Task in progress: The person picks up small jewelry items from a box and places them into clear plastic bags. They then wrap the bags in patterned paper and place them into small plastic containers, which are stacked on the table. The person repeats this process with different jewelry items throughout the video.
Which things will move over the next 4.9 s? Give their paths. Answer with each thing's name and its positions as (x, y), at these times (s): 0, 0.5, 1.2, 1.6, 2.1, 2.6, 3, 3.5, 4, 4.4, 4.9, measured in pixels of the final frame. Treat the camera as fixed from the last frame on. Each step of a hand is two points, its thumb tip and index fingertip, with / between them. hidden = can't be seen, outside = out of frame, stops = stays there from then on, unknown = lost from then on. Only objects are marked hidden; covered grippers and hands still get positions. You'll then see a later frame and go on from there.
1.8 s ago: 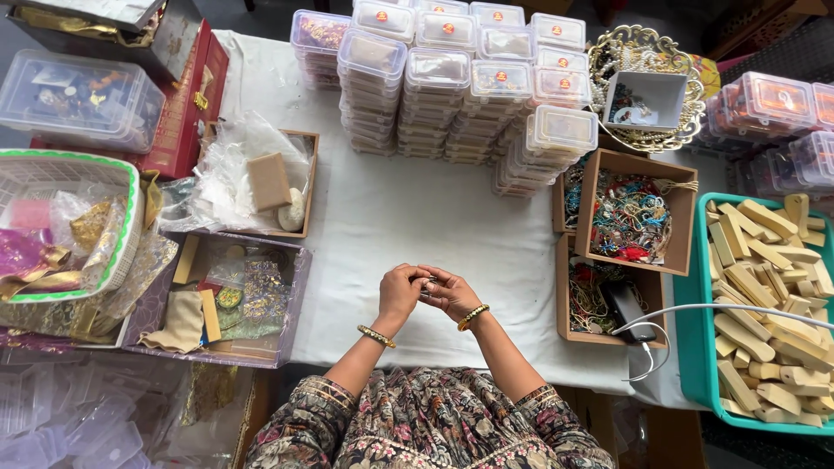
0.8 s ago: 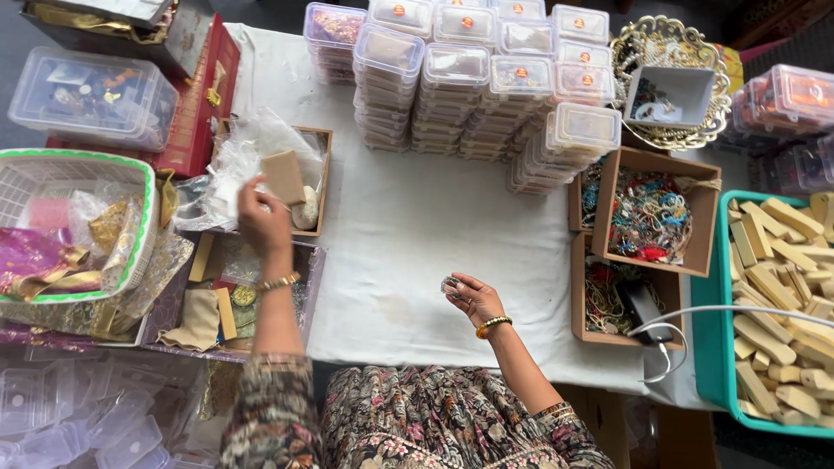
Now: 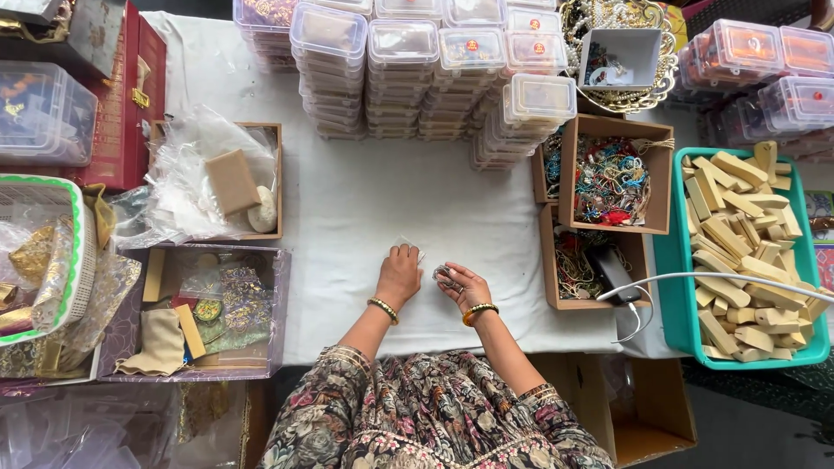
small clear plastic bag: (416, 254) (411, 253) (420, 263) (428, 267) (435, 267) (441, 269) (440, 268) (443, 271) (443, 269) (442, 262) (438, 258)
left hand: (420, 271)/(415, 256) (412, 260)/(409, 262) (416, 264)/(415, 262) (423, 269)/(422, 268) (435, 265)/(432, 268) (437, 270)/(435, 272) (438, 269)/(434, 273) (441, 269)/(439, 271) (438, 269)/(437, 271) stops
right hand: (453, 271)/(447, 263) (434, 272)/(433, 265) (426, 262)/(426, 266) (437, 256)/(435, 254) (439, 263)/(439, 258) (443, 263)/(450, 256) (442, 264)/(446, 255) (446, 262)/(448, 250) (448, 259)/(449, 244) (455, 258)/(449, 249) (446, 264)/(448, 253)

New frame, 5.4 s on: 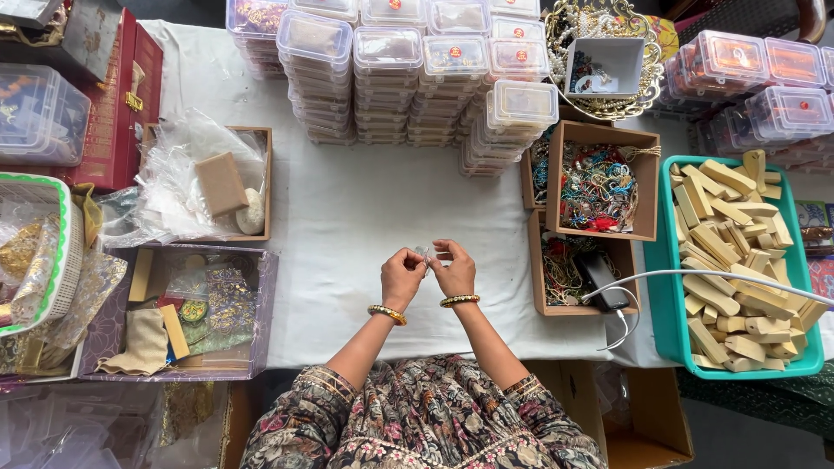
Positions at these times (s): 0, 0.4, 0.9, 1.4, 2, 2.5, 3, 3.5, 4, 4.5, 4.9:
silver coiled bracelet: (425, 261) (423, 265) (418, 270) (413, 273) (416, 272) (437, 262) (421, 266) (425, 269) (429, 275) (417, 272) (399, 264)
small clear plastic bag: (424, 255) (423, 261) (418, 265) (414, 268) (415, 268) (439, 261) (422, 265) (426, 268) (430, 272) (417, 272) (400, 264)
purple and gold patterned pouch: (229, 296) (229, 296) (229, 296) (229, 296) (229, 296) (229, 296) (228, 291) (334, 231) (368, 263) (361, 258) (370, 260)
left hand: (424, 261)/(421, 263) (417, 252)/(417, 237) (415, 249)/(417, 251) (412, 250)/(413, 253) (415, 252)/(414, 259) (298, 242)/(301, 236) (245, 281)/(226, 280) (330, 245)/(331, 240) (357, 271)/(366, 264) (380, 272)/(378, 269) (384, 267)/(383, 268)
right hand: (430, 257)/(436, 243) (433, 257)/(430, 245) (426, 258)/(427, 254) (421, 263)/(426, 262) (423, 257)/(425, 256) (447, 249)/(447, 252) (427, 256)/(427, 258) (436, 261)/(435, 257) (431, 270)/(440, 258) (424, 272)/(424, 261) (409, 267)/(410, 258)

